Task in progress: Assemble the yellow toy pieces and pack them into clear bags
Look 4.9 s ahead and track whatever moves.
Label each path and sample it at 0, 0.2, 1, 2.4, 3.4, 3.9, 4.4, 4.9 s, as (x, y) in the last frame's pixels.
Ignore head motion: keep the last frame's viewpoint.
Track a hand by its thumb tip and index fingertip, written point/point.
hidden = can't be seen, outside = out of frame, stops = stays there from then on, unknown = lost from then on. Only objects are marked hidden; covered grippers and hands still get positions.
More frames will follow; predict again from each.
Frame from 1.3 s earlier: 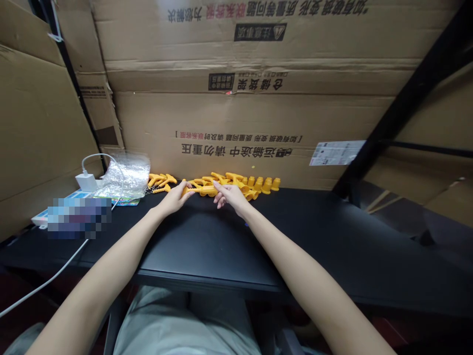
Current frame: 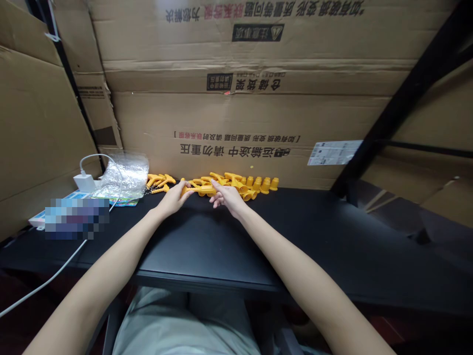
yellow corkscrew with sleeve: (200, 190) (199, 191) (221, 175) stops
yellow T-handle corkscrew: (168, 180) (168, 180) (168, 180) (166, 180) (170, 183) (172, 184) (180, 184) (183, 191)
yellow plastic sleeve: hidden hidden hidden (266, 187) (268, 169) (204, 192) stops
left hand: (192, 191)/(191, 188) (193, 194)/(192, 181) (194, 194)/(193, 183) (168, 195)/(174, 186) unknown
right hand: (210, 179)/(210, 191) (211, 183)/(206, 190) (223, 185)/(223, 170) (261, 192)/(259, 187) (262, 172)/(261, 165) (209, 197)/(205, 190) stops

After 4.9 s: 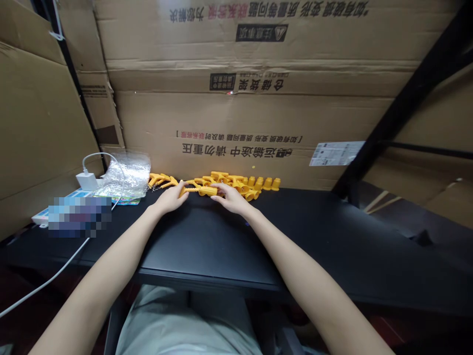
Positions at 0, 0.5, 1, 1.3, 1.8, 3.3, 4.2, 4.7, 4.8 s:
yellow T-handle corkscrew: (186, 190) (186, 194) (185, 192) (186, 192) (186, 191) (186, 192) (186, 192) (191, 185) (207, 169)
yellow plastic sleeve: (208, 190) (208, 191) (208, 192) (209, 192) (208, 190) (207, 191) (207, 192) (211, 186) (227, 175)
left hand: (188, 194)/(189, 185) (187, 198)/(188, 195) (186, 197)/(188, 193) (187, 196)/(188, 192) (188, 196)/(189, 191) (193, 195)/(189, 192) (193, 195)/(189, 192) (194, 192)/(187, 175) (193, 192)/(186, 173)
right hand: (212, 197)/(208, 187) (213, 196)/(209, 186) (211, 182)/(215, 198) (215, 180)/(212, 198) (214, 180)/(215, 199) (212, 194)/(210, 186) (211, 190)/(210, 190) (216, 182)/(218, 182) (226, 176)/(232, 173)

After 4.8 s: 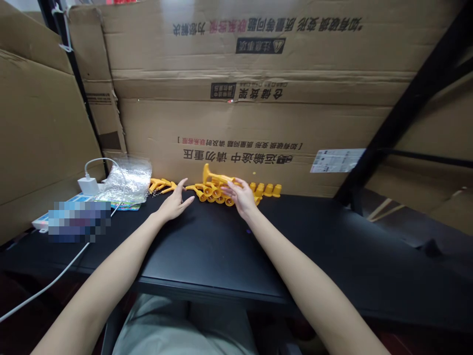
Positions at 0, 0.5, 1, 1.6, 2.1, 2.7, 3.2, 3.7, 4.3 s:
yellow T-handle corkscrew: (208, 175) (226, 180) (225, 179) (225, 179) (225, 179) (225, 179) (225, 179) (225, 179) hidden
yellow T-handle corkscrew: (168, 184) (168, 184) (168, 184) (168, 184) (168, 184) (177, 186) (171, 178) (178, 191) (181, 194)
yellow plastic sleeve: hidden hidden hidden hidden (269, 191) (270, 191) (269, 193) (261, 179) (209, 199)
left hand: (193, 197)/(187, 179) (195, 201)/(193, 187) (196, 202)/(195, 190) (196, 204)/(196, 194) (187, 202)/(189, 199) (177, 190)/(180, 184) (176, 178)/(168, 173) (183, 189)/(178, 183) (178, 191)/(178, 185)
right hand: (227, 182)/(233, 180) (231, 193)/(233, 181) (230, 193)/(232, 180) (261, 189)/(255, 192) (267, 189)/(259, 192) (268, 190)/(263, 194) (266, 191)/(265, 189) (256, 183)/(264, 173) (213, 206)/(209, 195)

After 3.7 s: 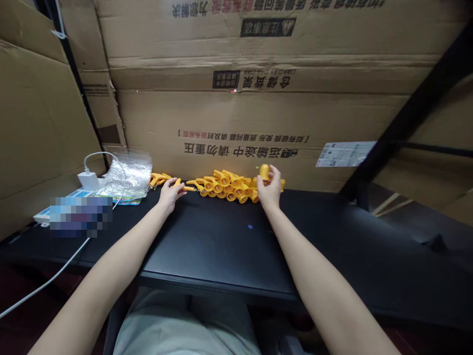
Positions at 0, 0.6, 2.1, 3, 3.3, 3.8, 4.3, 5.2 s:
yellow T-handle corkscrew: (178, 185) (181, 189) (189, 187) stops
yellow plastic sleeve: (265, 174) (210, 194) (212, 188) stops
left hand: (184, 184)/(178, 178) (179, 185)/(179, 180) (189, 192)/(193, 186) (190, 194)/(191, 191) (191, 197)/(191, 194) (191, 193)/(193, 189) (191, 192)/(194, 187) (196, 193)/(192, 189)
right hand: (259, 177)/(267, 167) (215, 200)/(210, 190) (215, 188)/(212, 184) (213, 195)/(211, 187) (216, 196)/(210, 186) (217, 179)/(214, 197) (217, 179)/(220, 196) (215, 189)/(211, 181)

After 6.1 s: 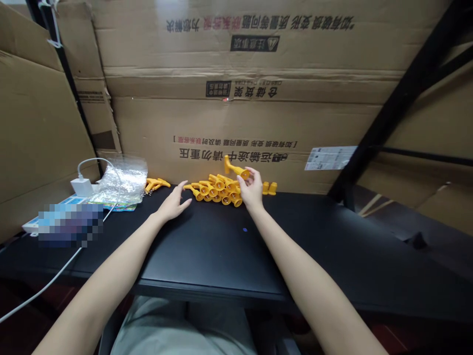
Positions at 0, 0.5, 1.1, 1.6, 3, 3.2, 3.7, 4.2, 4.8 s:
yellow T-handle corkscrew: (230, 167) (228, 180) (229, 179) (229, 179) (229, 179) (229, 179) (229, 179) hidden hidden
yellow plastic sleeve: (246, 176) (238, 187) (238, 188) (238, 188) (238, 188) (238, 188) (238, 188) hidden hidden
yellow T-handle corkscrew: (161, 183) (161, 183) (161, 183) (161, 183) (160, 183) (160, 180) (169, 181) (174, 192) (183, 191)
yellow plastic sleeve: hidden hidden hidden hidden (273, 195) (273, 190) (254, 177) (209, 198) (206, 195)
left hand: (191, 200)/(187, 182) (192, 204)/(192, 191) (193, 206)/(195, 198) (193, 206)/(196, 199) (154, 187)/(156, 183) (156, 184)/(157, 178) (171, 179)/(166, 176) (173, 187)/(173, 186) (186, 193)/(183, 183)
right hand: (237, 177)/(242, 169) (235, 189)/(232, 182) (262, 188)/(257, 186) (244, 186)/(238, 184) (267, 197)/(270, 197) (267, 194)/(270, 194) (249, 179)/(251, 172) (213, 202)/(210, 195) (208, 199)/(205, 193)

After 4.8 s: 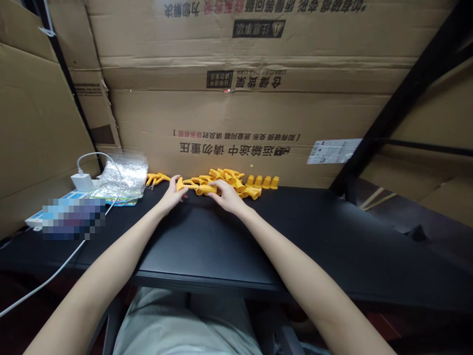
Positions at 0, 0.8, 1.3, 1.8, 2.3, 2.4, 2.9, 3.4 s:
left hand: (187, 188)/(184, 178) (187, 197)/(188, 193) stops
right hand: (209, 193)/(206, 187) (213, 191)/(206, 186) (209, 192)/(208, 186) (213, 180)/(214, 198) (210, 187)/(212, 192) (211, 181)/(213, 194) (210, 183)/(209, 185) (210, 186)/(209, 181)

